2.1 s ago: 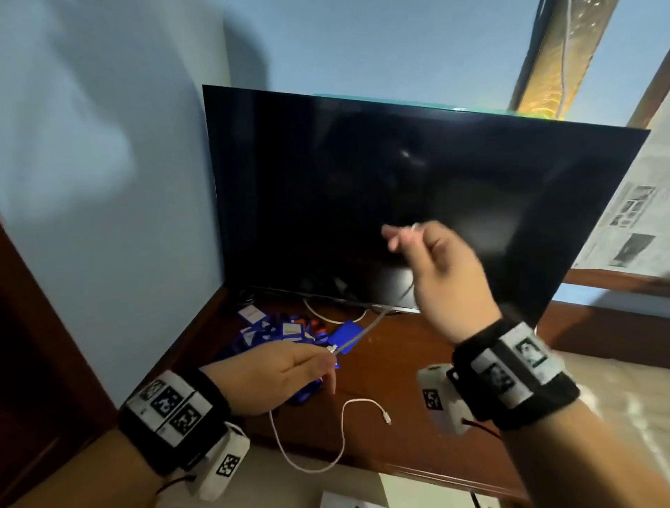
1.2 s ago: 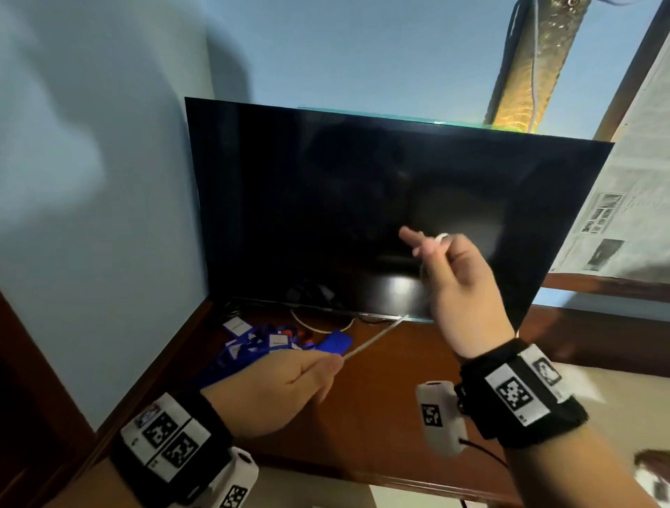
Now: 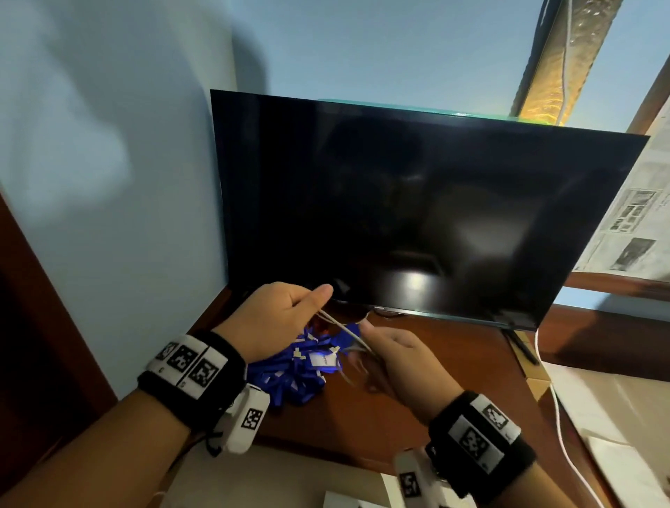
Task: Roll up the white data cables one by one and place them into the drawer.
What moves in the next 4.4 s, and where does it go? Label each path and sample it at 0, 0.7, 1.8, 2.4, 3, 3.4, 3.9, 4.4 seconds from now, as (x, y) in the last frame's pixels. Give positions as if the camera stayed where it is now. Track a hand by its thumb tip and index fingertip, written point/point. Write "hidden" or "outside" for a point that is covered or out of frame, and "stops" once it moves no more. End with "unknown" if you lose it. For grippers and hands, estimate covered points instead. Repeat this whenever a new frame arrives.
white data cable: (348, 335) (417, 292) (341, 355) (306, 342) (335, 343) (334, 357) (346, 361) (350, 359)
left hand: (329, 287)/(292, 323) (367, 360)/(333, 390) (318, 327)/(321, 333) (299, 315)/(295, 314) (309, 319)/(307, 319) (315, 344)/(313, 335) (322, 344)/(319, 341) (342, 354)/(340, 357)
right hand: (362, 320)/(352, 364) (397, 286)/(401, 298) (361, 323)/(349, 348) (321, 341)/(304, 352) (344, 323)/(339, 338) (341, 334)/(340, 358) (354, 338)/(349, 361) (359, 336)/(352, 362)

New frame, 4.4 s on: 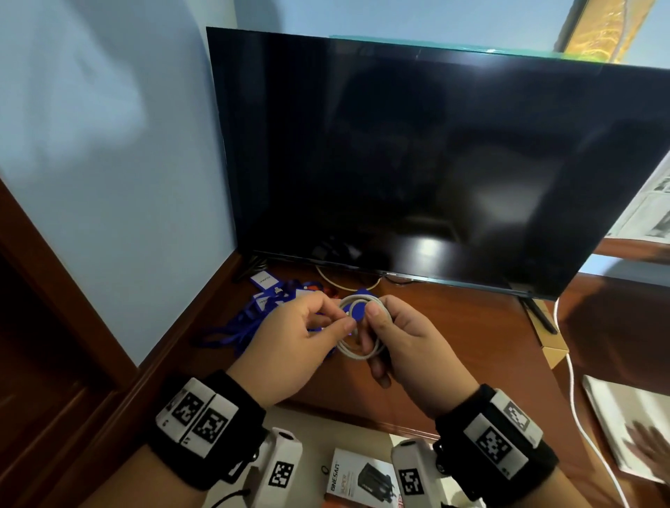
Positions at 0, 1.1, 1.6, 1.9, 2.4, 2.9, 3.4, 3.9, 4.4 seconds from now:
white data cable: (361, 326) (302, 372) (234, 414) (218, 418) (238, 389) (294, 379) (330, 361) (326, 365) (325, 383)
left hand: (352, 320)/(350, 323) (260, 372)/(270, 381) (211, 393)/(222, 396) (202, 393)/(209, 396) (223, 395)/(204, 366) (279, 410)/(283, 399) (336, 392)/(335, 376) (341, 394)/(306, 332) (319, 361)/(329, 323)
right hand: (371, 301)/(364, 328) (313, 356)/(302, 373) (249, 392)/(237, 412) (224, 409)/(217, 419) (244, 384)/(245, 392) (308, 360)/(302, 371) (341, 343)/(333, 373) (349, 331)/(323, 363) (331, 349)/(324, 368)

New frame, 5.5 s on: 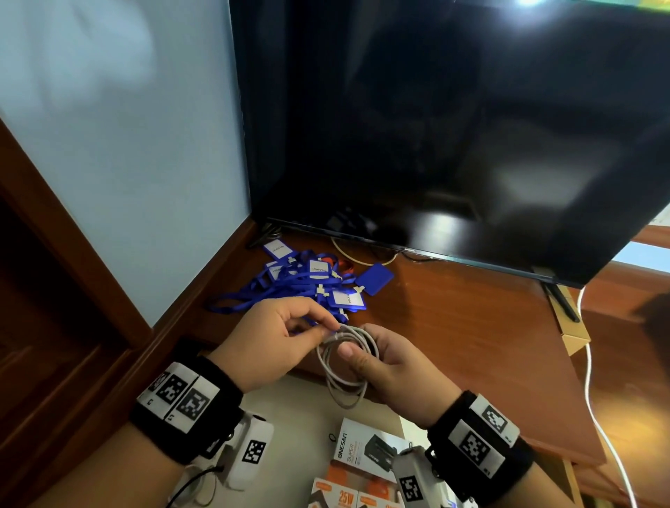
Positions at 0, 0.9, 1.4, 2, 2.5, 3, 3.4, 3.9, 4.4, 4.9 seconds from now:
white data cable: (347, 361) (352, 364) (354, 354) (340, 356) (350, 352) (347, 344) (348, 344) (347, 353) (326, 363) (290, 387)
left hand: (331, 332)/(339, 324) (342, 340)/(341, 331) (338, 320)/(328, 318) (334, 296)/(331, 289) (339, 330)/(344, 330) (340, 354)/(343, 336) (347, 341)/(342, 321) (335, 341)/(330, 327) (315, 358)/(311, 348) (271, 373)/(271, 370)
right hand: (340, 342)/(336, 347) (361, 327)/(357, 357) (367, 321)/(349, 349) (340, 341)/(344, 362) (359, 329)/(359, 355) (353, 324)/(350, 350) (355, 323)/(352, 350) (356, 332)/(359, 342) (333, 343)/(333, 342) (286, 362)/(292, 360)

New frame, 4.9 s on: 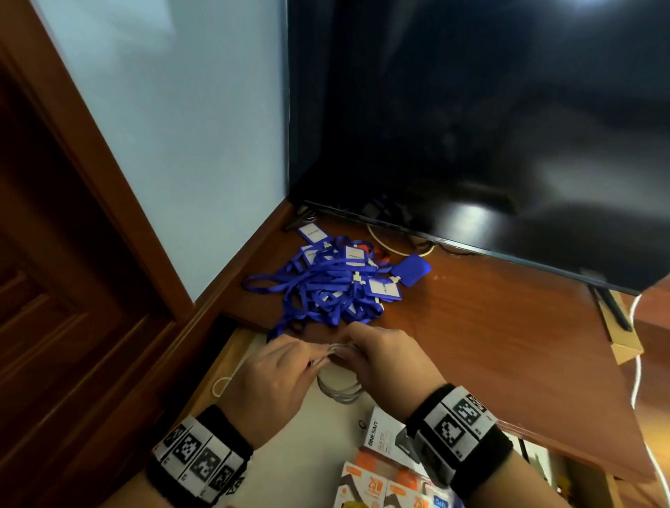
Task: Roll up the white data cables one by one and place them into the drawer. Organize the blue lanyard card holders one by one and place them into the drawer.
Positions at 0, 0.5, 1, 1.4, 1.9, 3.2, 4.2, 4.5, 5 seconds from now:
white data cable: (340, 375) (319, 359) (267, 385) (260, 380) (251, 367) stops
blue lanyard card holder: (383, 288) (383, 288) (383, 288) (383, 288) (383, 288) (403, 286) outside outside outside
left hand: (322, 359)/(320, 356) (291, 355)/(291, 350) (239, 375)/(240, 363) (207, 408)/(212, 404) (215, 403)/(215, 403) (385, 291)/(391, 277) (380, 204)/(389, 212) (351, 203)/(349, 210) (326, 153)/(327, 167)
right hand: (336, 349)/(341, 348) (326, 337)/(329, 341) (278, 369)/(283, 367) (270, 380)/(275, 378) (264, 374)/(266, 371) (441, 341)/(444, 313) outside outside outside

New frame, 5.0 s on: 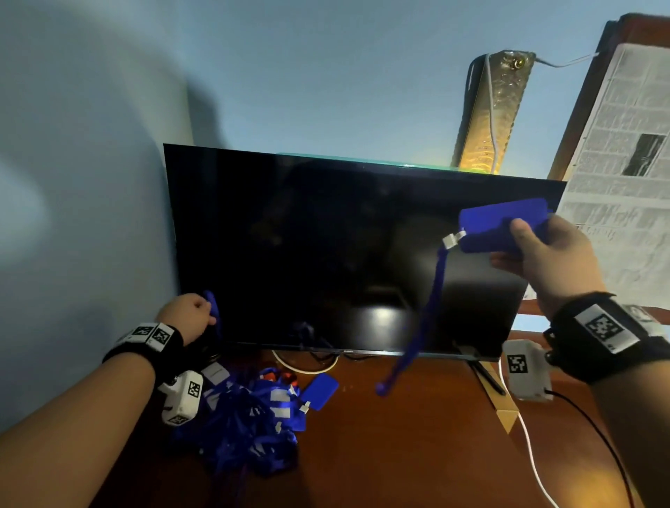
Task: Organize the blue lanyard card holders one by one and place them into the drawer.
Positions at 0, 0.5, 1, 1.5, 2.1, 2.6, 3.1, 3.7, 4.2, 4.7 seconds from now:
blue lanyard card holder: (504, 225) (426, 212) (422, 296) (367, 326) (414, 338) (347, 433) (351, 422) outside outside outside
left hand: (209, 305)/(211, 316) (384, 306)/(382, 298) (378, 263)/(365, 279) (325, 279)/(308, 293) (384, 385)/(352, 418) (309, 356)/(288, 380) (328, 448)/(333, 438) (280, 492)/(289, 483) outside/(293, 490) outside
right hand: (517, 220)/(511, 224) (444, 209)/(439, 208) (428, 297)/(431, 295) (388, 339)/(388, 331) (416, 342)/(427, 346) (357, 453)/(371, 446) (358, 432)/(372, 437) outside outside outside

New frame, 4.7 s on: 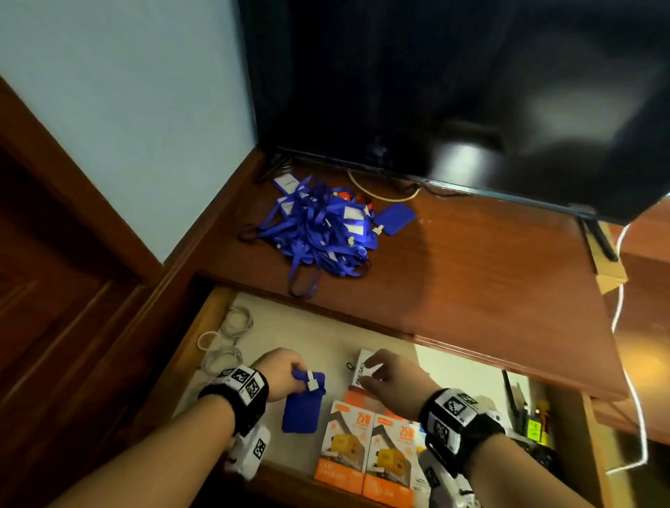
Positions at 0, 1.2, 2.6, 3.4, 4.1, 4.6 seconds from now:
blue lanyard card holder: (304, 401) (310, 448) hidden hidden hidden hidden
blue lanyard card holder: (395, 218) (395, 228) outside (555, 214) (610, 195) (558, 167)
left hand: (305, 387)/(305, 382) (291, 403)/(292, 395) (506, 157)/(491, 175) (607, 23)/(542, 42) (636, 131)/(538, 164) (444, 210)/(417, 226)
right hand: (360, 374)/(365, 362) (384, 257)/(388, 234) outside (556, 230)/(561, 220) (546, 215)/(561, 216) (554, 200)/(568, 184)

